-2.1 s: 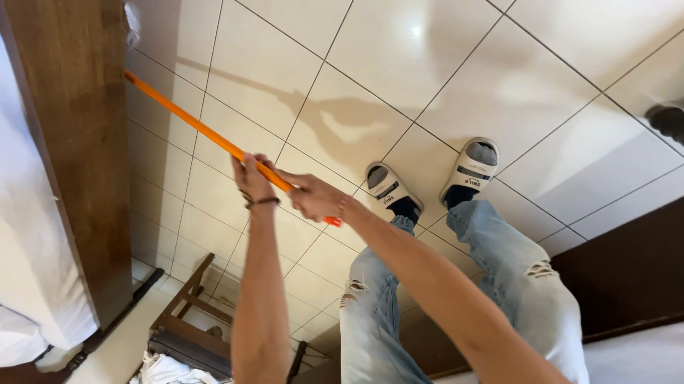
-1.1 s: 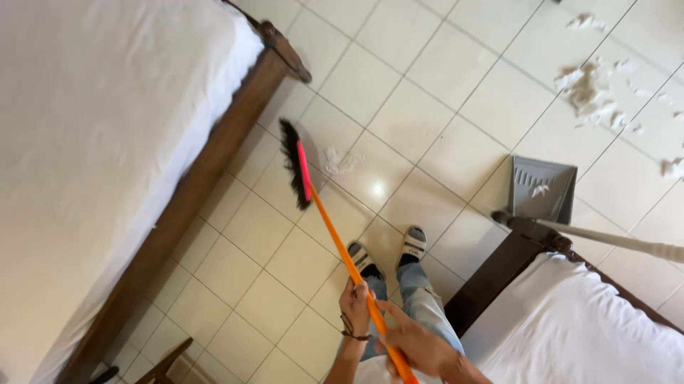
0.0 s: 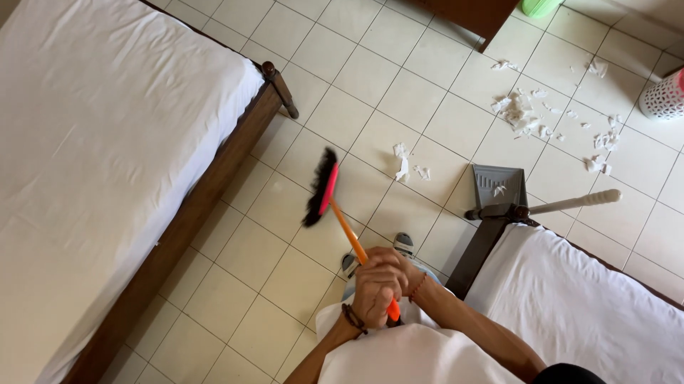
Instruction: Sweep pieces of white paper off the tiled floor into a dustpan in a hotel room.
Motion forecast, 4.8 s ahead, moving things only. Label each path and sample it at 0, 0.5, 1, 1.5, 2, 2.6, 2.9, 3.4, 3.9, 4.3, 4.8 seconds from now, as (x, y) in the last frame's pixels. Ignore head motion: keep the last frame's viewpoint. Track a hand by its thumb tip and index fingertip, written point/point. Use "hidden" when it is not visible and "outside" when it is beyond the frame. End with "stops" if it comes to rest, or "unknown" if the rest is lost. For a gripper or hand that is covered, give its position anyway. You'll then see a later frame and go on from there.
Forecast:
orange-handled broom with pink head: (344, 224) (373, 219) (370, 210) (447, 147) (436, 140) (468, 54) (425, 49) (473, 33) (489, 36) outside outside
white paper scraps: (404, 163) (404, 163) (404, 163) (464, 106) (549, 32) outside (522, 97) (522, 97) (522, 97) (557, 67) (554, 73)
left hand: (389, 291)/(391, 300) (367, 286)/(366, 274) (411, 265)/(389, 266) (463, 179)/(448, 186) (504, 162)/(487, 167) (463, 69)/(449, 69) (463, 75)/(446, 73) (460, 34)/(446, 29) (547, 14)/(529, 12) outside outside
right hand: (370, 251)/(360, 264) (378, 225)/(368, 233) (370, 231)/(369, 234) (421, 173)/(422, 173) (413, 173)/(412, 177) (439, 95)/(433, 101) (424, 87)/(422, 92) (450, 62)/(438, 71) (458, 82)/(454, 83) (505, 48)/(504, 49) (493, 46)/(490, 44)

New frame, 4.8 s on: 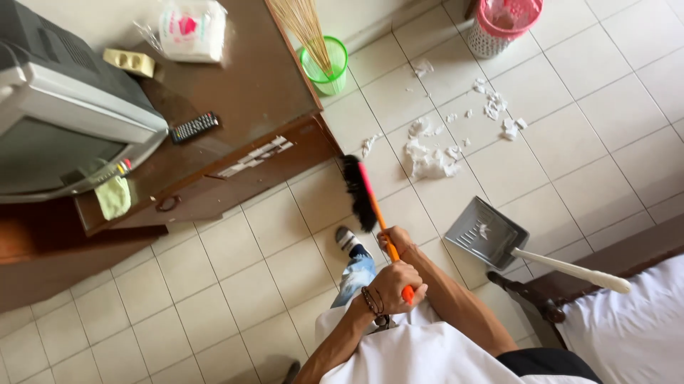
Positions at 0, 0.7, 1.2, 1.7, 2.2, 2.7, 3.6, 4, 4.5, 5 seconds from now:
orange-handled broom with pink head: (381, 220) (359, 173) (362, 197) (420, 181) (425, 226) (451, 195) (433, 171) (430, 219) (437, 190) (457, 289)
white paper scraps: (432, 158) (432, 158) (432, 158) (441, 138) (472, 135) (472, 135) (465, 102) (431, 119) stops
left hand: (424, 283)/(410, 289) (380, 228)/(365, 232) (400, 271)/(381, 269) (430, 257)/(410, 254) (468, 295)/(448, 292) (454, 305)/(436, 293) (398, 245)/(392, 230) (396, 225)/(387, 210) (385, 257)/(384, 247) (431, 293)/(426, 277)
right hand: (383, 228)/(380, 232) (366, 184)/(365, 187) (370, 215)/(369, 219) (406, 197)/(407, 199) (407, 234)/(405, 240) (429, 216)/(422, 217) (413, 194)/(407, 194) (405, 231)/(401, 228) (406, 213)/(401, 213) (428, 278)/(425, 278)

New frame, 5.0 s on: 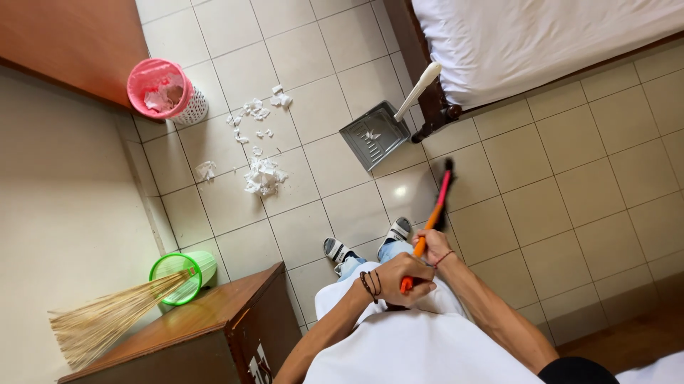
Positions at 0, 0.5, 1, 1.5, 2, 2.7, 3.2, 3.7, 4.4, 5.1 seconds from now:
orange-handled broom with pink head: (430, 224) (415, 204) (463, 195) (469, 184) (440, 148) (397, 65) (366, 65) (382, 37) (306, 72) (236, 63)
gray dustpan with white handle: (376, 135) (376, 135) (376, 135) (376, 127) (365, 131) (287, 168) (330, 208) (339, 207) (327, 195) (326, 196)
left hand: (430, 288)/(415, 288) (530, 286)/(525, 281) (478, 152)/(483, 158) (447, 79)/(447, 63) (364, 87)/(367, 82) (321, 148)/(324, 147) (362, 198)/(367, 194) (364, 203)/(368, 197) (340, 204)/(324, 213) (335, 191)/(331, 204)
right hand: (416, 229)/(416, 232) (414, 224)/(413, 229) (460, 197)/(456, 203) (487, 194)/(481, 196) (453, 146)/(445, 151) (400, 69)/(405, 69) (377, 59)/(383, 58) (397, 23)/(404, 22) (322, 73)/(325, 72) (259, 64)/(255, 62)

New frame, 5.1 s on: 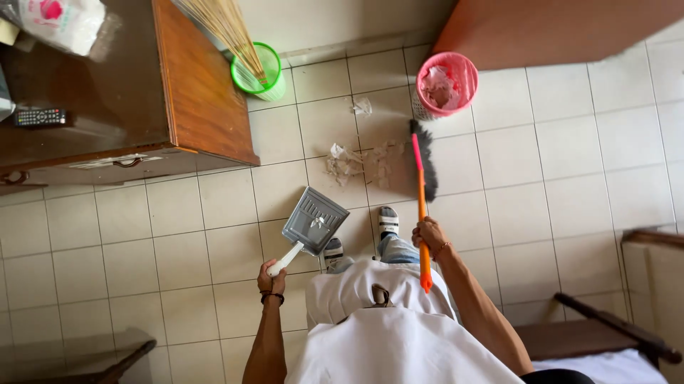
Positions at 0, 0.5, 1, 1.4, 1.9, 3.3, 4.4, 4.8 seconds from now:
orange-handled broom with pink head: (422, 203) (412, 152) (387, 169) (376, 182) (367, 220) (332, 236) (421, 237) (406, 227)
gray dustpan with white handle: (315, 222) (312, 220) (306, 235) (299, 244) (292, 265) (282, 307) (310, 244) (318, 235)
white paper scraps: (353, 163) (353, 163) (348, 167) (341, 198) stops
left hand: (285, 267)/(274, 259) (301, 271)/(288, 264) (301, 276)/(288, 272) (296, 279)/(284, 274) (288, 295)/(277, 293) (281, 341)/(270, 340) (307, 262)/(294, 257) (317, 247)/(305, 241)
right hand: (417, 225)/(419, 222) (421, 176)/(417, 175) (400, 185)/(404, 186) (396, 205)/(390, 191) (396, 234)/(389, 221) (359, 234)/(361, 242) (450, 273)/(444, 254) (414, 242)/(413, 237)

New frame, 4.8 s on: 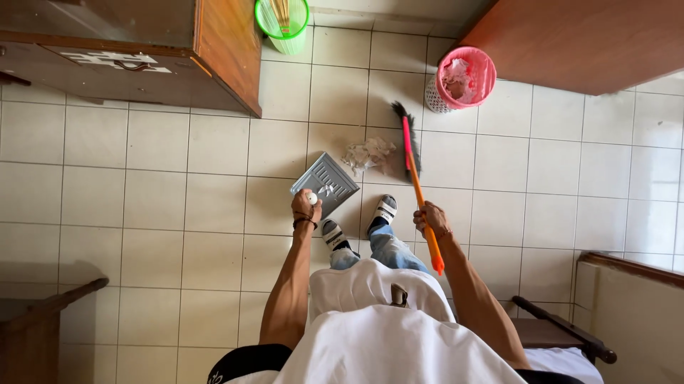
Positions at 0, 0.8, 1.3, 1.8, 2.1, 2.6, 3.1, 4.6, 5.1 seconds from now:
orange-handled broom with pink head: (418, 192) (388, 219) (391, 180) (368, 213) (386, 209) (354, 203) (368, 228) (370, 202) (349, 230)
gray dustpan with white handle: (325, 187) (320, 192) (312, 197) (309, 198) (307, 198) (298, 209) (291, 207) (282, 217) (289, 212)
white paper scraps: (369, 156) (317, 187) (310, 195) (305, 198) (301, 200) (290, 211) (283, 210) (274, 222) (283, 214)
left hand: (321, 199)/(310, 190) (320, 203)/(309, 195) (307, 214)/(294, 207) (307, 209)/(294, 202) (300, 215)/(288, 207) (289, 222)/(275, 216) (283, 228)/(270, 223) (267, 235)/(255, 228) (280, 221)/(270, 214)
right hand: (423, 207)/(423, 203) (423, 247)/(414, 234) (407, 208)/(402, 194) (399, 235)/(391, 221) (425, 238)/(414, 225) (367, 217)/(359, 209) (395, 248)/(382, 240) (386, 232)/(382, 216) (380, 252)/(370, 242)

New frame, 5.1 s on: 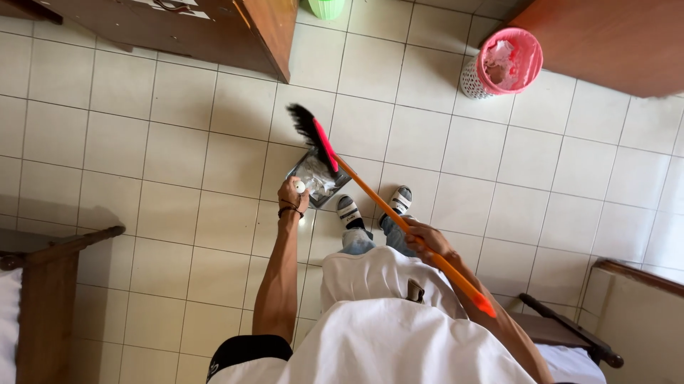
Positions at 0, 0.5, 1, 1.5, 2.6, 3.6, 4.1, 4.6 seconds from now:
orange-handled broom with pink head: (381, 203) (443, 199) (414, 224) (448, 246) (333, 257) (312, 258) (320, 240) (293, 244)
gray dustpan with white handle: (317, 179) (329, 176) (356, 183) (346, 197) (280, 204) (268, 206) (254, 206) (250, 201)
white paper scraps: (315, 179) (325, 175) (354, 179) (340, 197) (275, 203) (259, 207) (249, 207) (243, 203)
left hand: (307, 187)/(298, 179) (317, 193)/(309, 180) (351, 188)/(344, 176) (312, 209)/(306, 196) (266, 219)/(258, 207) (253, 214)/(245, 203) (246, 214)/(239, 202) (232, 215)/(221, 202)
right hand: (411, 228)/(400, 217) (451, 241)/(449, 223) (436, 257)/(426, 242) (467, 292)/(459, 270) (345, 302)/(346, 281) (336, 300)/(332, 281) (320, 273)/(326, 259) (309, 280)/(309, 263)

